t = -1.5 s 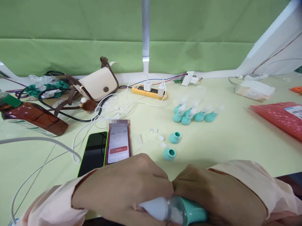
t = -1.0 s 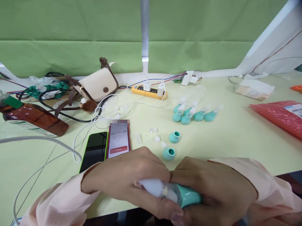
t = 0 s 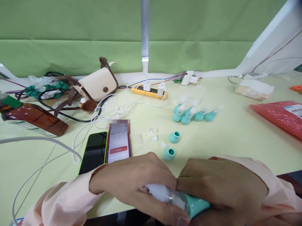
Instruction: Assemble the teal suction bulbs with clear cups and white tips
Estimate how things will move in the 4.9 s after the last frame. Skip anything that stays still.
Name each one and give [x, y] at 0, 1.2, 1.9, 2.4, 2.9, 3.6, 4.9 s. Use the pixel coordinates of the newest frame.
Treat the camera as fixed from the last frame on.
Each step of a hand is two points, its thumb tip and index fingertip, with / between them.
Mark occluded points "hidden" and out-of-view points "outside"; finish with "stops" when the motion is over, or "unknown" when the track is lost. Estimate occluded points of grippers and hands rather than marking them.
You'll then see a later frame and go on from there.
teal suction bulb: [197, 205] [180, 168] [184, 171] [199, 171] [174, 121] [168, 126] [168, 126]
clear plastic cup: [176, 200] [169, 168] [165, 168] [166, 173] [157, 142] [155, 135] [171, 132]
translucent white nozzle tip: [158, 191] hidden [155, 169] [147, 157] [140, 145] hidden hidden
left hand: outside/[156, 197] [183, 178]/[163, 174] [180, 183]/[162, 182] [176, 186]/[157, 183] [166, 152]/[158, 152] [161, 139]/[158, 136] [166, 143]/[166, 139]
right hand: outside/[181, 216] [176, 170]/[180, 171] [174, 185]/[182, 178] [187, 187]/[191, 180] [174, 121]/[170, 120] [164, 123]/[161, 116] [178, 134]/[181, 135]

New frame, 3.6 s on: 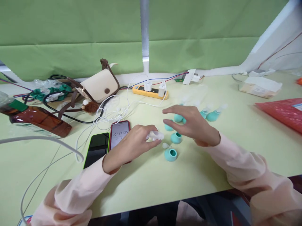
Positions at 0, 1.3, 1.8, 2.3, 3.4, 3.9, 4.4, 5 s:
clear plastic cup: [156, 136] [170, 134] [171, 145] [175, 150] [175, 152] [171, 158] stops
small white valve plug: hidden hidden [170, 146] [172, 155] [169, 158] hidden hidden hidden
left hand: [161, 140]/[158, 137] [165, 146]/[165, 142] [157, 156]/[174, 150] [167, 164]/[177, 164] [158, 188]/[169, 169] outside/[170, 180] [166, 189]/[165, 175] [162, 186]/[168, 172]
right hand: [164, 124]/[162, 117] [177, 136]/[180, 137] [178, 155]/[188, 152] [179, 168]/[196, 161] [179, 167]/[195, 160] [176, 174]/[188, 165] [177, 166]/[175, 158] [177, 165]/[176, 158]

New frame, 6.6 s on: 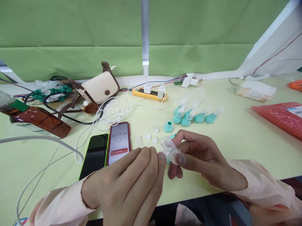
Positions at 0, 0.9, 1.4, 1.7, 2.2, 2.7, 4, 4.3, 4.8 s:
clear plastic cup: [171, 151] [163, 135] [169, 129] [160, 131] [156, 131] stops
small white valve plug: hidden [155, 135] [151, 130] [145, 132] [150, 136] hidden hidden hidden hidden
teal suction bulb: [177, 119] [177, 119] [177, 119] [177, 119] [177, 119] [177, 118] hidden [167, 178] [154, 188]
clear plastic cup: [181, 112] [181, 112] [181, 112] [181, 112] [181, 112] [181, 111] hidden hidden [173, 182]
translucent white nozzle tip: hidden hidden hidden hidden hidden [185, 104] [182, 151] [186, 170] [172, 138]
small white valve plug: hidden hidden hidden hidden hidden hidden [165, 155] [174, 174] [166, 182]
left hand: [159, 183]/[163, 168] [155, 149]/[155, 143] [148, 132]/[150, 134] [146, 130]/[143, 133] [153, 137]/[152, 133] [150, 134]/[150, 128] [175, 165]/[171, 164] [184, 180]/[172, 179] [174, 189]/[172, 179]
right hand: [174, 157]/[175, 152] [165, 134]/[166, 144] [170, 127]/[170, 133] [162, 133]/[161, 130] [161, 131]/[164, 135] [189, 110]/[187, 113] [183, 151]/[183, 153] [180, 163]/[207, 179] [169, 130]/[175, 146]

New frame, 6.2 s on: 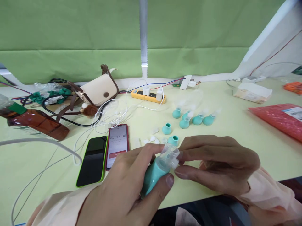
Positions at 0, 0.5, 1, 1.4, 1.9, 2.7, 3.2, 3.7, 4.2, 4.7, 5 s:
teal suction bulb: [154, 177] [155, 179] [156, 178] [156, 177] [153, 182] [142, 179] [134, 145] [144, 147] [163, 166] [165, 169] [168, 175]
clear plastic cup: [169, 157] [165, 156] [164, 157] [164, 155] [164, 157] [158, 151] [149, 128] [160, 137] [166, 149] [174, 164] [185, 156]
small white valve plug: [175, 163] [173, 162] [172, 161] [171, 160] [176, 164] [182, 153] [162, 136] hidden hidden hidden hidden
left hand: [167, 180]/[169, 151] [166, 176]/[162, 157] [167, 179]/[164, 164] [167, 175]/[159, 164] [164, 176]/[163, 168] [156, 167]/[156, 155] [150, 142]/[147, 138] [155, 148]/[155, 141] [169, 167]/[162, 165] [178, 178]/[176, 167] [179, 181]/[172, 175]
right hand: [177, 174]/[179, 167] [179, 165]/[175, 164] [189, 173]/[173, 174] [178, 165]/[175, 167] [181, 165]/[181, 170] [182, 155]/[187, 157] [164, 134]/[167, 140] [169, 120]/[162, 130] [165, 155]/[180, 164] [167, 154]/[186, 164] [173, 140]/[187, 159]

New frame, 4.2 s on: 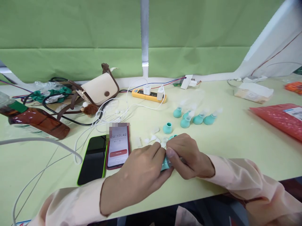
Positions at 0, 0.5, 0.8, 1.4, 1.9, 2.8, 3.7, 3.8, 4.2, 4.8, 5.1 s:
teal suction bulb: [165, 164] [167, 168] [170, 173] [138, 125] [139, 129] stops
clear plastic cup: [168, 148] [176, 163] [187, 155] [176, 124] [164, 132] hidden hidden hidden hidden hidden hidden
teal suction bulb with clear cup: [185, 122] [185, 122] [185, 122] hidden hidden [186, 121] [164, 161] [165, 162] [143, 145] [147, 148] [157, 160]
translucent white nozzle tip: hidden hidden hidden hidden hidden [195, 109] [189, 147] [191, 147] [177, 125] hidden hidden
small white valve plug: hidden hidden hidden hidden hidden hidden hidden hidden hidden [164, 139] [170, 143]
left hand: [170, 166]/[164, 163] [180, 176]/[177, 166] [181, 180]/[173, 174] [145, 127]/[143, 123] [142, 129]/[142, 124] [144, 128]/[142, 123] [174, 162]/[172, 153] [175, 166]/[171, 158] [155, 144]/[155, 140] [158, 135]/[159, 141] [163, 144]/[168, 146]
right hand: [167, 154]/[182, 163] [169, 153]/[187, 163] [175, 138]/[189, 157] [175, 128]/[176, 128] [160, 135]/[164, 131] [191, 114]/[191, 111] [176, 151]/[190, 153] [174, 149]/[194, 156] [164, 126]/[182, 133] [164, 127]/[164, 130] [170, 155]/[174, 145]

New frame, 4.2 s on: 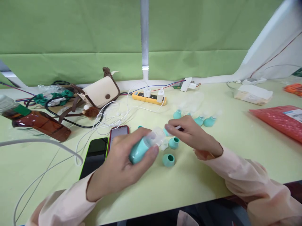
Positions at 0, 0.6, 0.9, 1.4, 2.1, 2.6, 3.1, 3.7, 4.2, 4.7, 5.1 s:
teal suction bulb with clear cup: [143, 148] [147, 151] [157, 163] [160, 160] [162, 161] [160, 170] [163, 167] [164, 170] [164, 172] [163, 169] [160, 172]
small white valve plug: hidden [163, 141] [170, 145] [169, 142] [172, 146] [173, 150] [171, 146] [172, 149] [173, 152] [171, 149] [173, 151]
left hand: [155, 147]/[155, 143] [158, 138]/[159, 144] [163, 146]/[168, 149] [159, 146]/[165, 146] [161, 151]/[167, 148] [161, 152]/[167, 154] [160, 152]/[166, 151] [159, 153]/[166, 148] [163, 157]/[169, 151] [163, 153]/[170, 147] [160, 152]/[167, 153]
right hand: [164, 128]/[182, 136] [164, 130]/[164, 133] [170, 157]/[173, 148] [172, 148]/[171, 144] [174, 145]/[176, 150] [175, 153]/[178, 155] [177, 150]/[175, 154] [175, 150]/[178, 153] [179, 156]/[177, 162] [178, 152]/[177, 159] [179, 153]/[181, 157]

